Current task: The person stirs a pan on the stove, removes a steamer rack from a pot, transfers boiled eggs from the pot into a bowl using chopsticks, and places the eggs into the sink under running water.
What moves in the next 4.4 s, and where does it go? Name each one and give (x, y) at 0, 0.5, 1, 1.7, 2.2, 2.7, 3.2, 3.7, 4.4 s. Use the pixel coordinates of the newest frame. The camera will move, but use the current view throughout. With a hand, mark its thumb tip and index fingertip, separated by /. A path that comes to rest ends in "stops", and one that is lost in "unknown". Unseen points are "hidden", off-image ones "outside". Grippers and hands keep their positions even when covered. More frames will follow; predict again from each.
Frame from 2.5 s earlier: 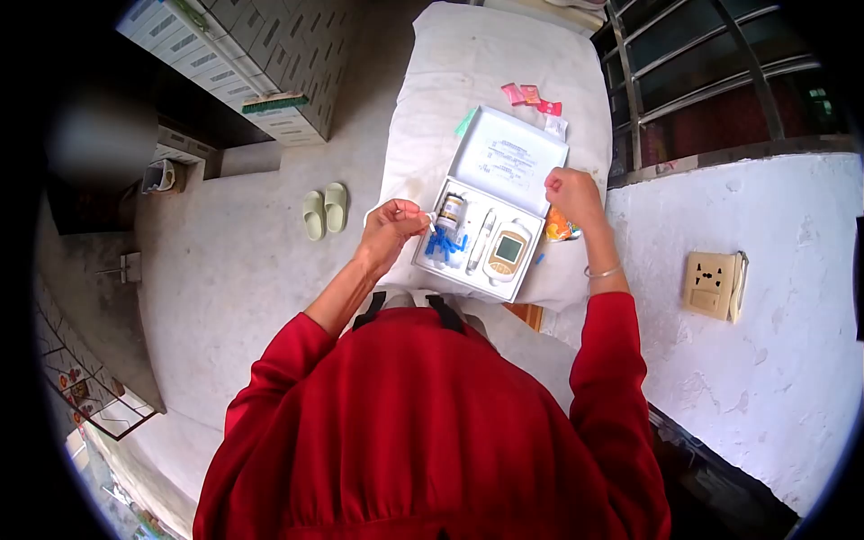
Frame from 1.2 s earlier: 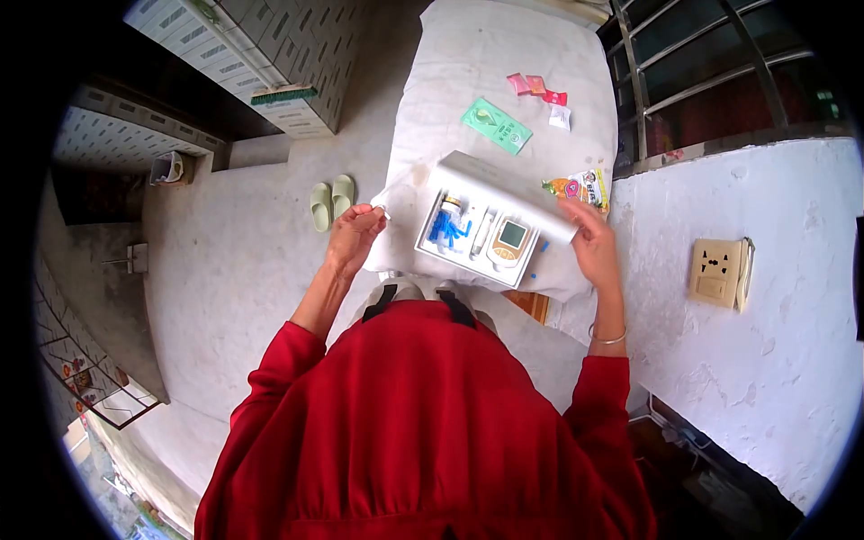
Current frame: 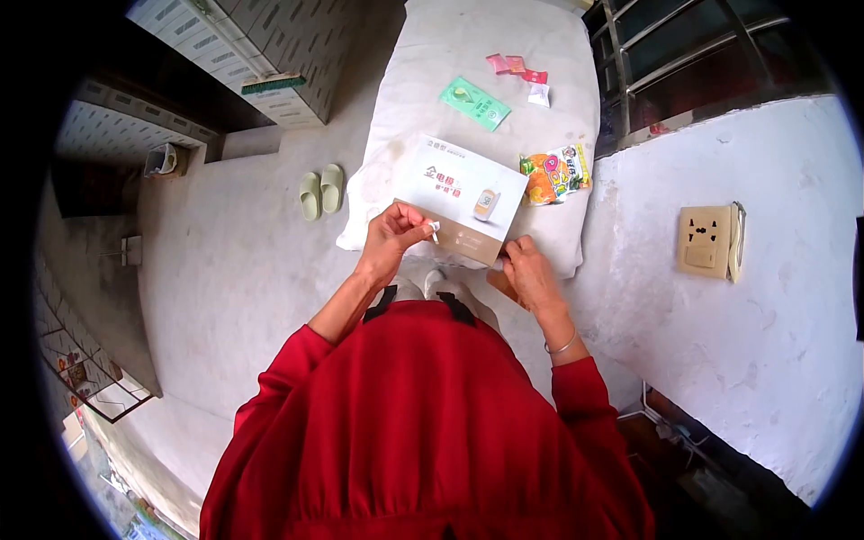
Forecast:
small crumpled white wipe: (435, 229) (435, 228) (428, 220) (372, 249) (306, 283) (336, 224) (351, 233) (349, 222) (343, 220)
small blue lancet: hidden hidden (526, 241) hidden hidden (325, 240) (353, 238) (339, 238) (336, 239)
green packet: (475, 103) (475, 103) (475, 103) (475, 103) (475, 103) (475, 103) (470, 100) (472, 106) (444, 195)
left hand: (430, 227)/(420, 221) (431, 226)/(420, 222) (422, 219)/(415, 217) (366, 250)/(366, 252) (297, 282)/(299, 282) (327, 222)/(324, 223) (342, 232)/(338, 235) (338, 220)/(334, 222) (335, 222)/(333, 225)
right hand: (510, 260)/(510, 254) (515, 268)/(519, 249) (527, 244)/(527, 236) (379, 286)/(364, 278) (302, 323)/(287, 312) (523, 263)/(526, 255) (480, 116)/(495, 97) (477, 126)/(488, 96) (454, 206)/(453, 176)

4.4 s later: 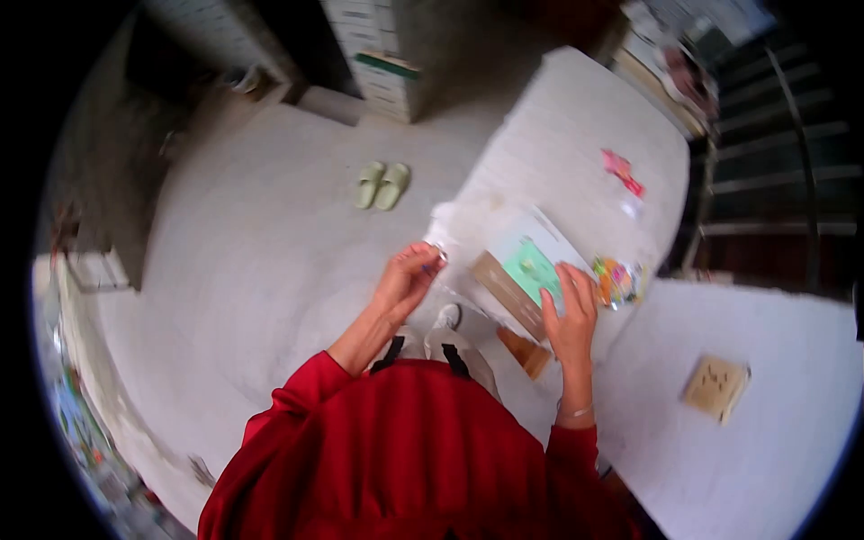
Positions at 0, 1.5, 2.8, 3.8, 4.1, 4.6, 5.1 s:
small crumpled white wipe: (441, 254) (142, 132) (205, 64) hidden hidden hidden hidden
left hand: (433, 252)/(430, 254) (140, 135)/(141, 136) (203, 65)/(203, 65) (179, 73)/(183, 70) (135, 107)/(137, 107) (89, 204)/(90, 204) (75, 276)/(76, 274)
right hand: (548, 291)/(560, 268) (172, 106)/(169, 105) (199, 41)/(198, 42) (184, 52)/(184, 54) (151, 74)/(150, 76) (120, 140)/(123, 135) (75, 240)/(75, 240)

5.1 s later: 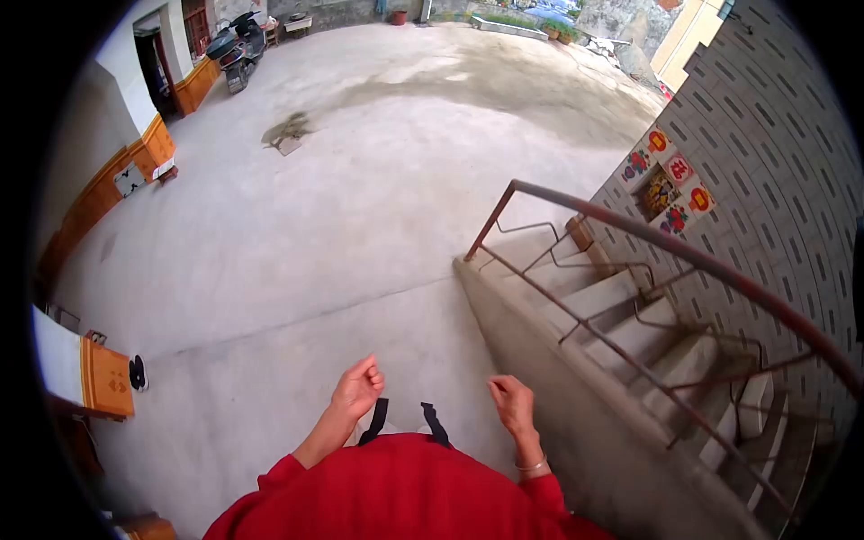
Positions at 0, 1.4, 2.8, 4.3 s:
left hand: (368, 357)/(368, 365) (495, 77)/(495, 77) (621, 84)/(622, 84) (700, 127)/(700, 127)
right hand: (492, 384)/(494, 381) (534, 68)/(535, 68) (640, 92)/(640, 92) (715, 140)/(714, 140)

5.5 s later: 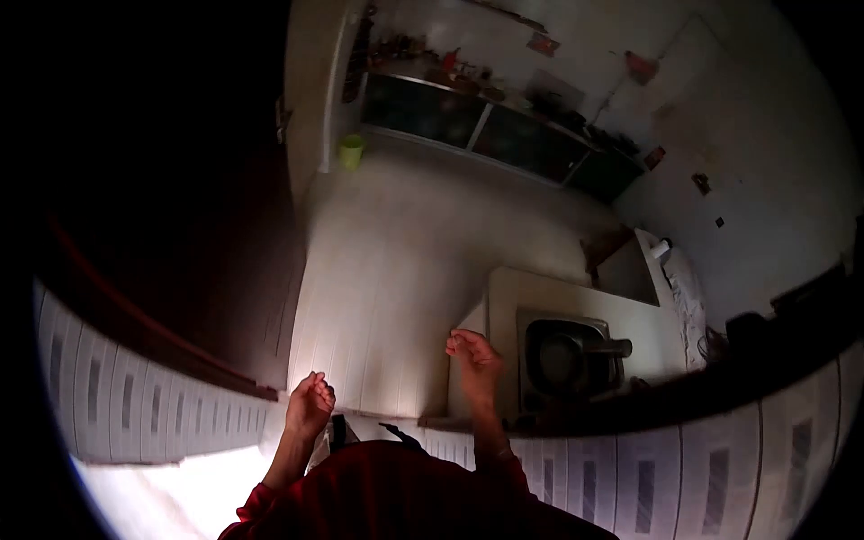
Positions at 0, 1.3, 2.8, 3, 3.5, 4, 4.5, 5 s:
left hand: (311, 372)/(318, 375) (459, 114)/(462, 115) (560, 106)/(562, 107) (569, 112)/(571, 113) (578, 115)/(579, 117) (581, 121)/(579, 124) stops
right hand: (458, 339)/(455, 333) (519, 107)/(517, 109) (586, 122)/(588, 120) stops

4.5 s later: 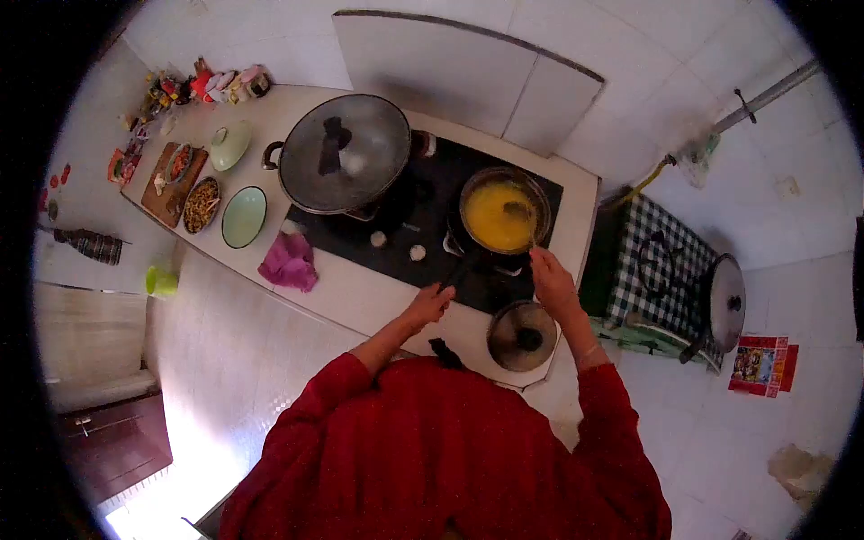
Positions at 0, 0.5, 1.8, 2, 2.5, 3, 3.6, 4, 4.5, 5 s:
long metal spoon: (528, 229) (515, 220) (504, 238) (522, 221) (511, 225) (478, 267) stops
small pan lid with black knob: (522, 336) (522, 336) (522, 336) (522, 336) (522, 336) (522, 336) (519, 337) (546, 327) (513, 214) (505, 208)
left hand: (454, 286)/(450, 298) (454, 287)/(450, 298) (452, 286)/(450, 297) (452, 288)/(449, 299) (452, 287)/(448, 299) (449, 286)/(448, 298) (424, 257)/(404, 242) stops
right hand: (538, 268)/(535, 253) (520, 259)/(517, 244) (528, 283)/(522, 268) (531, 260)/(526, 245) (511, 265)/(507, 248) (523, 327)/(531, 302) (515, 347)/(536, 329) (547, 328)/(565, 311) (510, 213)/(525, 190) (501, 202)/(517, 179)

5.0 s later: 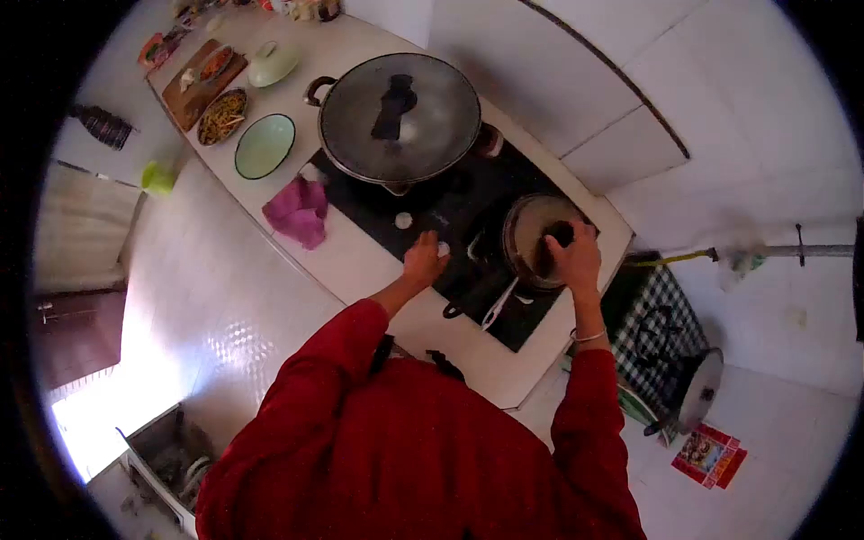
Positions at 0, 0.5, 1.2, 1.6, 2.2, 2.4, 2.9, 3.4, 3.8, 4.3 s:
large glass lid with black handle: (400, 117) (400, 117) (400, 117) (400, 117) (391, 111) (395, 108) (604, 258) (581, 363) (572, 342) (577, 337)
left hand: (446, 259)/(434, 240) (444, 259)/(434, 241) (434, 264)/(435, 237) (373, 284)/(373, 263) (251, 236)/(254, 221) (253, 223)/(256, 211) (306, 218)/(311, 206) (322, 239)/(328, 227) (301, 247)/(304, 236) (283, 246)/(286, 234)
right hand: (551, 237)/(575, 220) (548, 238)/(579, 219) (559, 236)/(585, 218) (433, 147)/(451, 135) (378, 107)/(400, 112) (387, 101)/(407, 104) (615, 310)/(629, 309) (586, 376)/(585, 385) (572, 348)/(571, 360) (587, 348)/(589, 359)

